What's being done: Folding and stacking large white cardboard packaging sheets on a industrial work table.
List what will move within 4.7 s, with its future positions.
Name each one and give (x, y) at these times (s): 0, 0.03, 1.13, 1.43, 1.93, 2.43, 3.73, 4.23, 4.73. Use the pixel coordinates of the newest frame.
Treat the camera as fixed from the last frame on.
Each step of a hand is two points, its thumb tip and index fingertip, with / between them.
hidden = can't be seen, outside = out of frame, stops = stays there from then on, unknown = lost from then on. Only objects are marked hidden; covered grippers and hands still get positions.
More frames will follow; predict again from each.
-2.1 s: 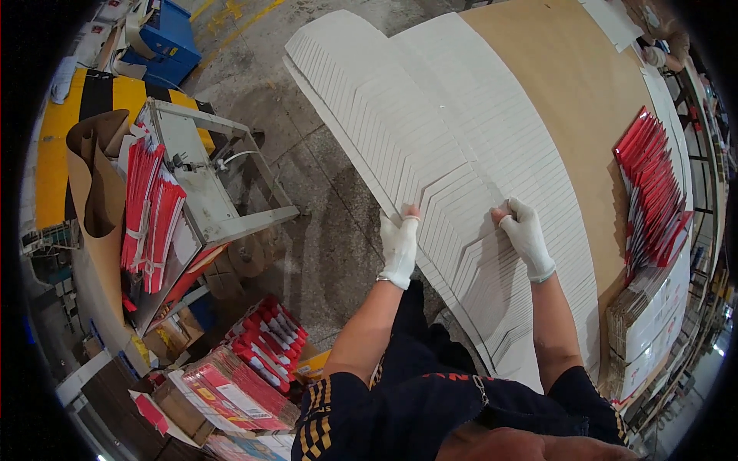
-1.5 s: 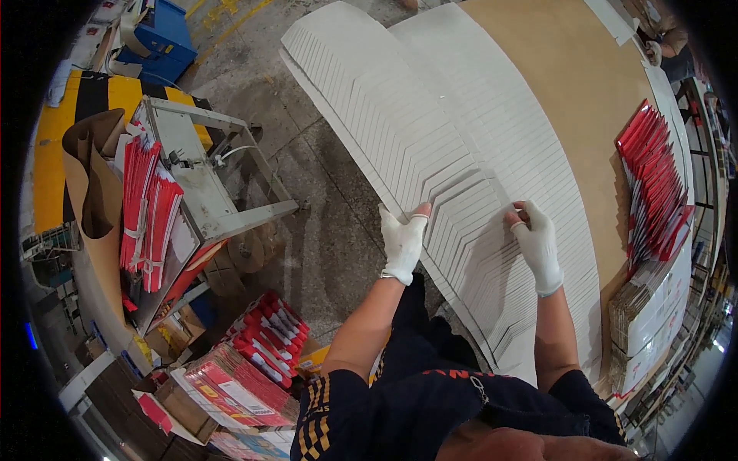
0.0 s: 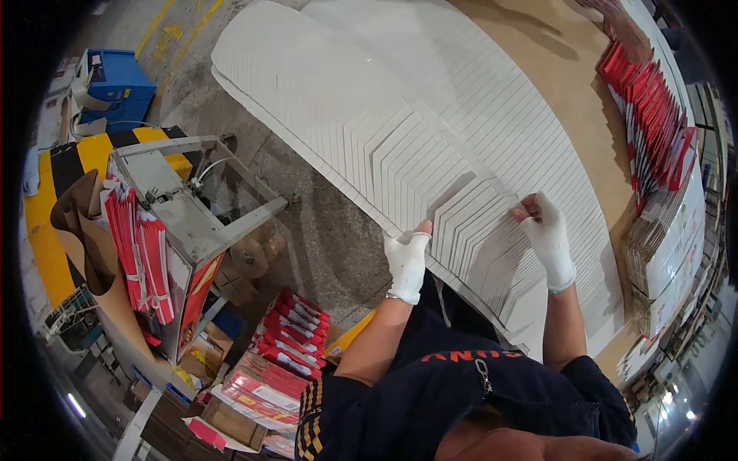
fanned stack of white cardboard sheets: (467, 230) (467, 231) (472, 235) (478, 241) (481, 245) (481, 248) (495, 236) (500, 266) (501, 258)
left hand: (430, 225)/(415, 211) (429, 224)/(414, 210) (431, 224)/(409, 211) (444, 238)/(414, 213) (442, 241)/(415, 219) (445, 243)/(427, 225) (442, 235)/(439, 216) (434, 289)/(462, 244) (468, 294)/(473, 252)
right hand: (521, 214)/(524, 206) (522, 214)/(527, 208) (517, 216)/(520, 215) (520, 218)/(522, 210) (525, 224)/(525, 212) (525, 226)/(527, 227) (534, 204)/(529, 212) (522, 212)/(522, 209) (553, 338)/(577, 322)

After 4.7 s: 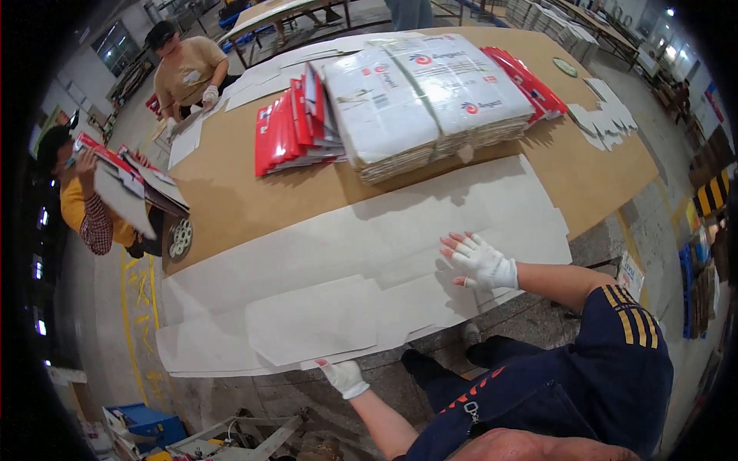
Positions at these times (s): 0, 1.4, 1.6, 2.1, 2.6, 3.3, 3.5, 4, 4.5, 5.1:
fanned stack of white cardboard sheets: (323, 320) (316, 316) (312, 318) (317, 316) (319, 316) (327, 318) (340, 313) (326, 316) (324, 318) (315, 323)
left hand: (317, 361)/(314, 336) (342, 340)/(326, 337) (330, 349)/(323, 342) (329, 342)/(318, 341) (325, 343)/(326, 340) (323, 343)/(326, 337) (334, 340)/(325, 340) (324, 344)/(317, 340) (326, 343)/(323, 346) (302, 360)/(304, 343)
right hand: (458, 283)/(445, 251) (461, 302)/(442, 280) unknown

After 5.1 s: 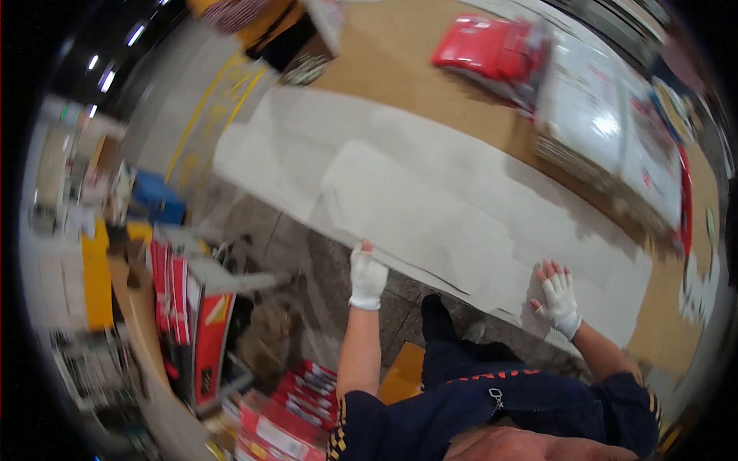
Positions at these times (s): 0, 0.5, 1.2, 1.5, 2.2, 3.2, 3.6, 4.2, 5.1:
fanned stack of white cardboard sheets: (398, 219) (385, 216) (386, 219) (392, 219) (428, 237) (422, 235) (432, 240) (441, 235) (432, 235)
left hand: (360, 242)/(372, 229) (335, 232)/(324, 231) (355, 228)/(354, 237) (368, 235)/(353, 237) (393, 254)/(372, 253) (407, 266)/(408, 250) (406, 288)/(421, 254) (445, 274)/(430, 261) (425, 262)/(419, 255)
right hand: (532, 300)/(535, 267) (390, 174)/(397, 178) (400, 181)/(402, 182) (397, 182)/(404, 181) (448, 201)/(451, 200) (434, 200)/(437, 201) (540, 254)/(547, 230) (564, 309)/(577, 282) (565, 312)/(577, 284)

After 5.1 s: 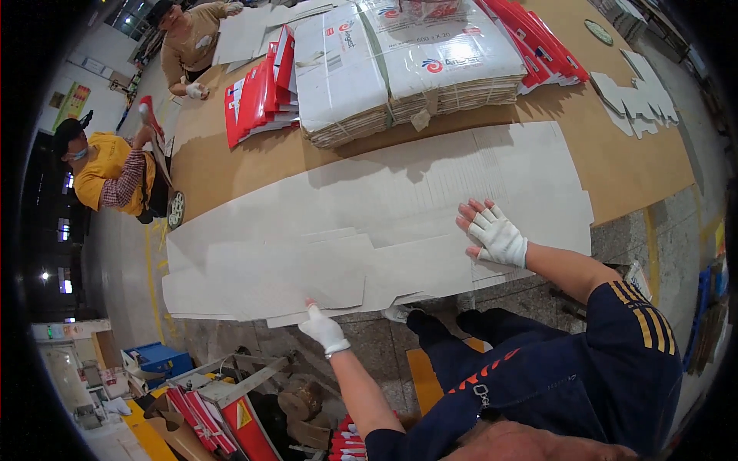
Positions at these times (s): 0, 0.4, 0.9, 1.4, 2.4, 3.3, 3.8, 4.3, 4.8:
fanned stack of white cardboard sheets: (297, 274) (297, 275) (311, 284) (323, 278) (327, 275) (329, 274) (325, 273) (330, 274) (334, 274)
left hand: (301, 298)/(303, 294) (311, 295)/(303, 296) (321, 302)/(325, 306) (310, 298)/(292, 319) (305, 298)/(308, 311) (304, 293)/(290, 318) (305, 296)/(278, 296) (306, 295)/(284, 294) (309, 296)/(294, 291)
right hand: (472, 251)/(462, 218) (480, 248)/(469, 215) (493, 243)/(477, 211) (342, 231)/(325, 216) (312, 238)/(321, 235) (317, 237)/(324, 233) stops

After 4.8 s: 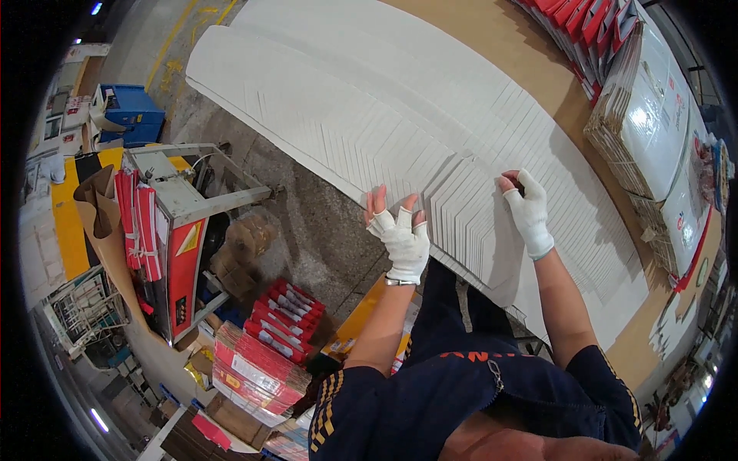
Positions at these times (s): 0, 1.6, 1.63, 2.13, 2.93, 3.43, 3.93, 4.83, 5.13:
fanned stack of white cardboard sheets: (470, 221) (466, 211) (460, 209) (469, 210) (471, 216) (479, 220) (478, 233) (490, 234) (494, 235)
left hand: (426, 215)/(418, 198) (462, 251)/(462, 235) (464, 248)/(460, 235) (475, 249)/(464, 237) (477, 257)/(470, 240) (483, 258)/(474, 250) (450, 262)/(445, 256) (480, 250)/(462, 220) (482, 253)/(465, 220)

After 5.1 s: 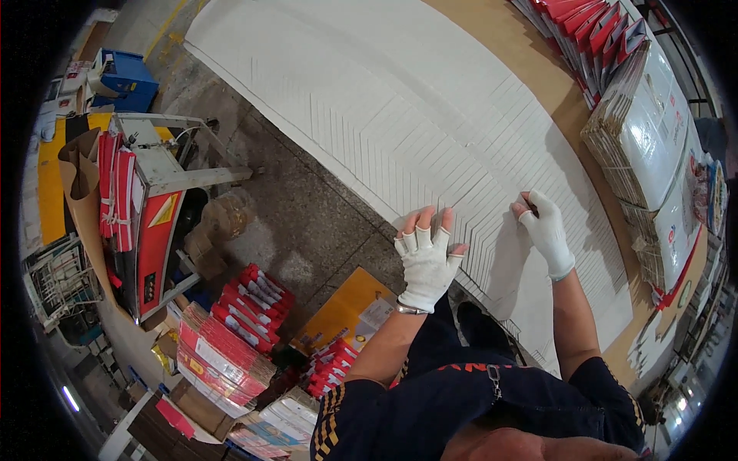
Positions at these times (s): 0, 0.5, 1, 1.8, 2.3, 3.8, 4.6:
fanned stack of white cardboard sheets: (479, 230) (483, 234) (492, 240) (482, 235) (480, 225) (487, 237) (510, 270)
left hand: (464, 247)/(449, 210) (466, 247)/(445, 207) (469, 251)/(447, 215) (469, 278)/(470, 255) (485, 272)/(472, 260) (450, 276)/(432, 269) (475, 274)/(459, 260)
right hand: (517, 206)/(522, 202) (522, 209)/(524, 207) (525, 211)/(526, 198) (562, 333)/(586, 317) (556, 336)/(579, 321) (567, 299)/(583, 281) (547, 250)/(546, 243)

